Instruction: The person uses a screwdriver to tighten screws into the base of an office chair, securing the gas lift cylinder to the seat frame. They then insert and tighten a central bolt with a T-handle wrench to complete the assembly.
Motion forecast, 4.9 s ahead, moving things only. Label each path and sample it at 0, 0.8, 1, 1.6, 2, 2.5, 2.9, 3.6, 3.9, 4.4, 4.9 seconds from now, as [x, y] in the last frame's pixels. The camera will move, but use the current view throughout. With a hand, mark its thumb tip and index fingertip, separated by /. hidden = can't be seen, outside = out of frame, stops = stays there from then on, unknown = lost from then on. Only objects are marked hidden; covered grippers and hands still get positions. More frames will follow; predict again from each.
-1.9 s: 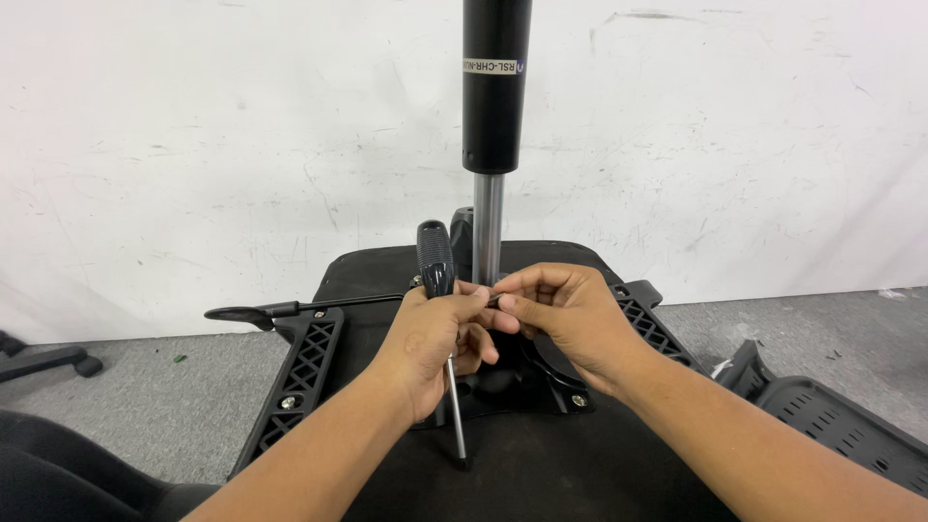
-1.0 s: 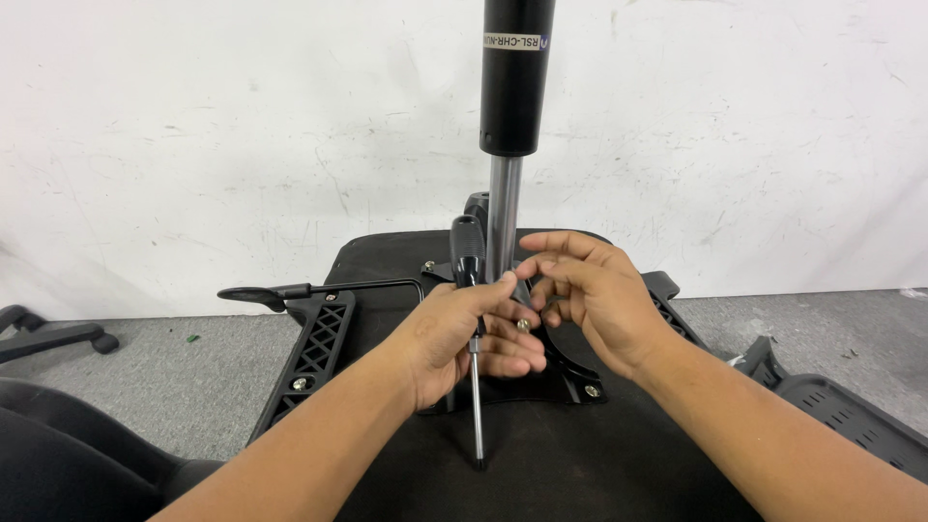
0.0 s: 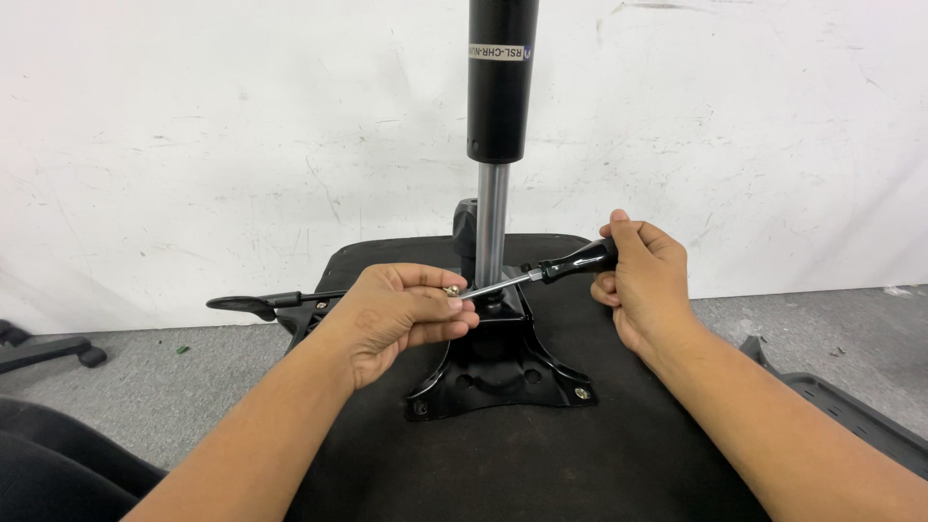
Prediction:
black-handled screwdriver: [542, 273] [540, 266] [538, 266] [531, 266] [525, 266] [478, 295] [434, 320] [257, 368] [209, 386] [189, 420] [198, 408]
small metal screw: [452, 290] [437, 285] [434, 286] [428, 286] [422, 290] [370, 310] [321, 328] [164, 412] [133, 446] hidden hidden
left hand: [461, 297]/[463, 286] [444, 290]/[445, 280] [441, 290]/[442, 282] [430, 292]/[433, 279] [427, 295]/[429, 285] [379, 315]/[376, 306] [328, 329]/[333, 316] [160, 417]/[172, 401] [123, 454]/[146, 434] outside outside
right hand: [620, 211]/[606, 239] [628, 207]/[615, 235] [626, 207]/[615, 237] [621, 210]/[607, 240] [607, 210]/[590, 240] [517, 301]/[517, 279] [477, 335]/[470, 312] [297, 369]/[296, 345] [236, 384]/[238, 357] [207, 413]/[208, 396] [226, 400]/[219, 379]

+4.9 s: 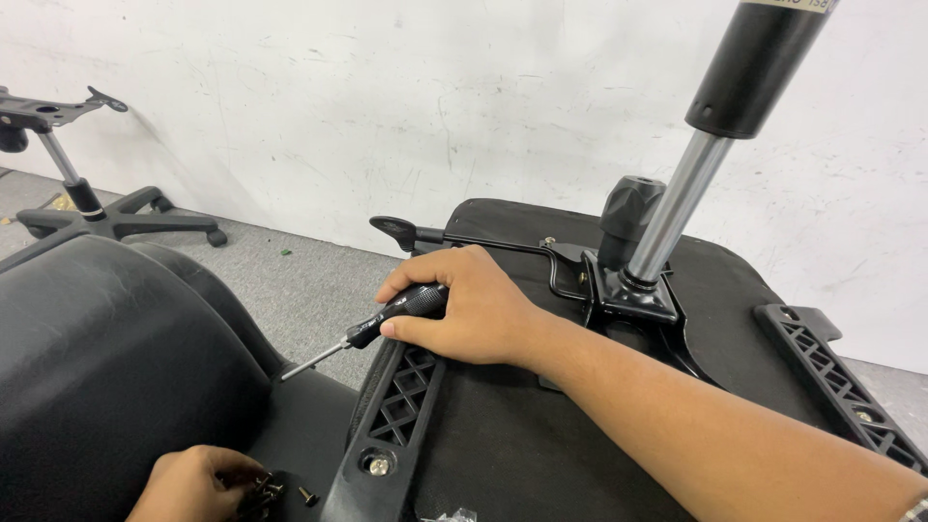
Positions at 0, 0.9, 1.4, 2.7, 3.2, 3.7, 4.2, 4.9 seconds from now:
black-handled screwdriver: [365, 332] [594, 281] [733, 294] [904, 365] [908, 365] [909, 364] [917, 363] [882, 347]
left hand: [243, 488]/[258, 471] [449, 279]/[443, 287] [619, 283]/[611, 289] [755, 475]/[740, 436] [755, 467]/[740, 443] [754, 466]/[742, 442] [755, 461]/[746, 438] [757, 450]/[742, 434]
right hand: [391, 332]/[384, 310] [633, 294]/[634, 268] [783, 279]/[795, 279] outside outside outside outside outside

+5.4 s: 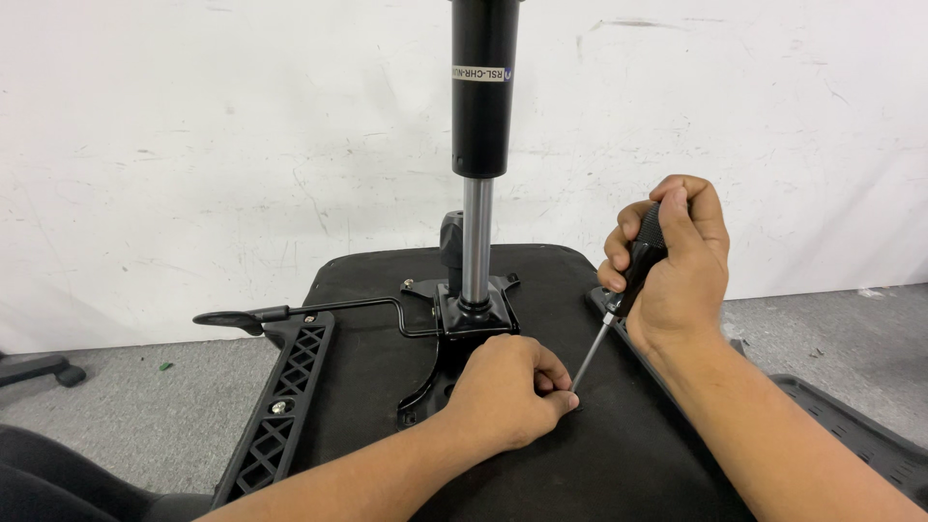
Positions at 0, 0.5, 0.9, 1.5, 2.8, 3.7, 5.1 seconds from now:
black-handled screwdriver: [624, 296] [622, 298] [621, 295] [614, 291] [596, 294] stops
right hand: [681, 183]/[657, 202] [682, 167]/[664, 207] [674, 158]/[664, 213] [681, 169]/[634, 202] [636, 130]/[631, 210] [642, 142]/[622, 207] [585, 234]/[597, 250]

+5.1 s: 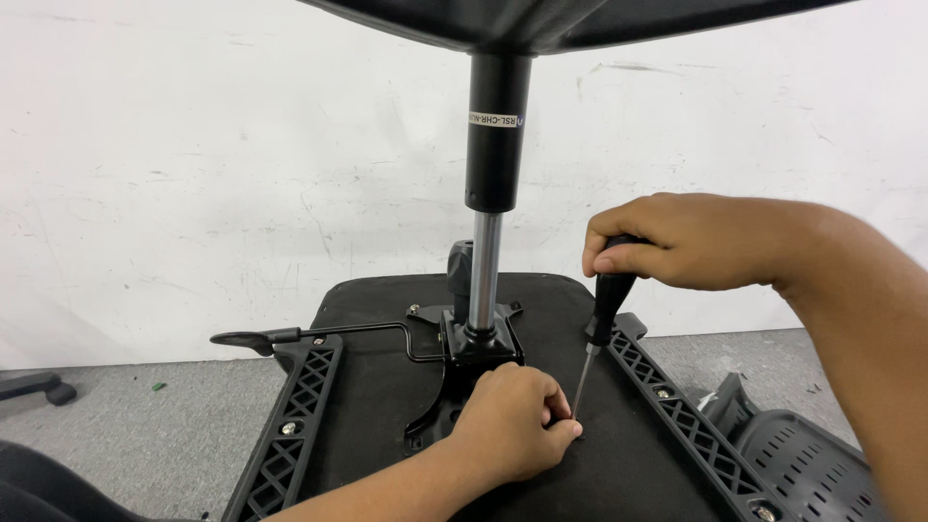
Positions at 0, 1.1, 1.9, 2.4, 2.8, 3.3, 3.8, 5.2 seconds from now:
black-handled screwdriver: [599, 328] [627, 332] [620, 330] [618, 331] [618, 335] [604, 332] [609, 332] [619, 330]
right hand: [592, 267]/[603, 282] [614, 266]/[660, 283] [631, 298]/[648, 292] [603, 284]/[636, 288] [634, 310]/[638, 295] [600, 199]/[615, 259] [675, 165]/[679, 256] [626, 306]/[621, 306]

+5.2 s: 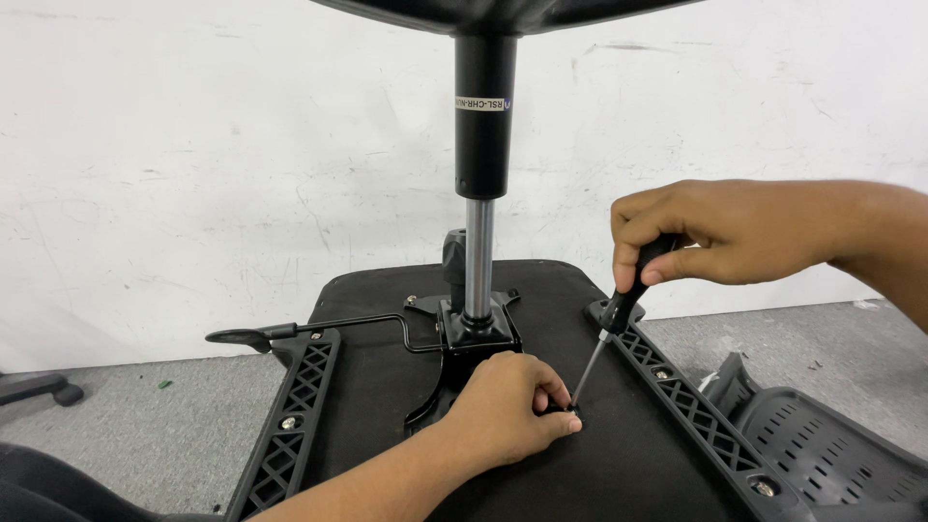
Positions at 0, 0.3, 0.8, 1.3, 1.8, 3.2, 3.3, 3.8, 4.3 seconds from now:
black-handled screwdriver: [616, 315] [617, 316] [637, 319] [674, 356] [691, 375] [704, 374] stops
left hand: [576, 433]/[560, 412] [573, 429]/[560, 408] [574, 431]/[566, 369] [569, 436]/[546, 400] [562, 430]/[551, 402] [562, 417]/[554, 410] [559, 418]/[554, 411] [559, 418]/[555, 406] [555, 419]/[555, 403]
right hand: [622, 290]/[618, 291] [632, 275]/[651, 288] [670, 290]/[661, 272] [715, 292]/[723, 293] [749, 312]/[761, 316] [777, 314]/[793, 318] [776, 302]/[789, 308] stops

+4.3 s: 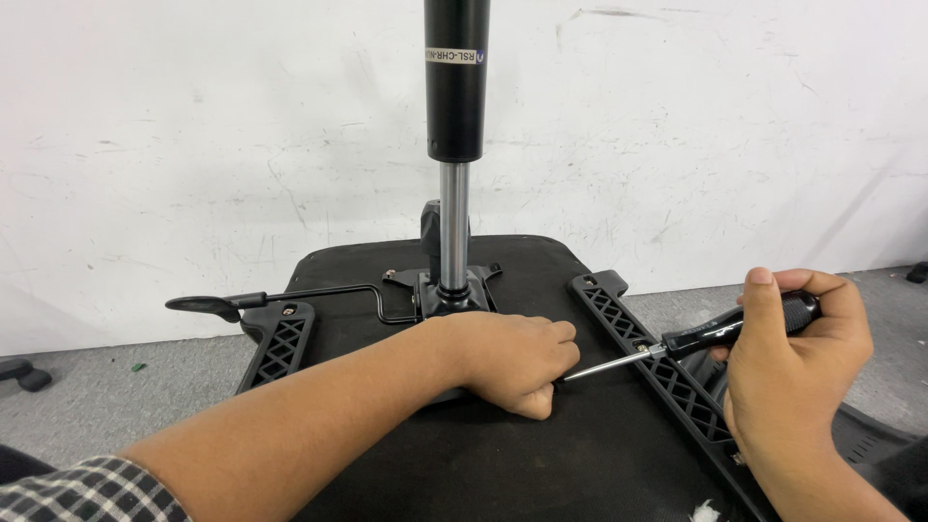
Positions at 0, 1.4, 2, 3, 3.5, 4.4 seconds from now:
black-handled screwdriver: [686, 342] [673, 345] [687, 344] [653, 320] [621, 328] [618, 328]
small metal screw: hidden [553, 387] [548, 380] [474, 336] [432, 360] [438, 370]
left hand: [537, 392]/[537, 377] [549, 398]/[534, 393] [550, 390]/[563, 372] [482, 340]/[490, 327] [441, 344]/[444, 341] [451, 381]/[442, 372]
right hand: [760, 272]/[769, 280] [728, 276]/[742, 288] [756, 270]/[767, 282] [737, 254]/[738, 268] [681, 253]/[685, 260] [676, 253]/[682, 260]

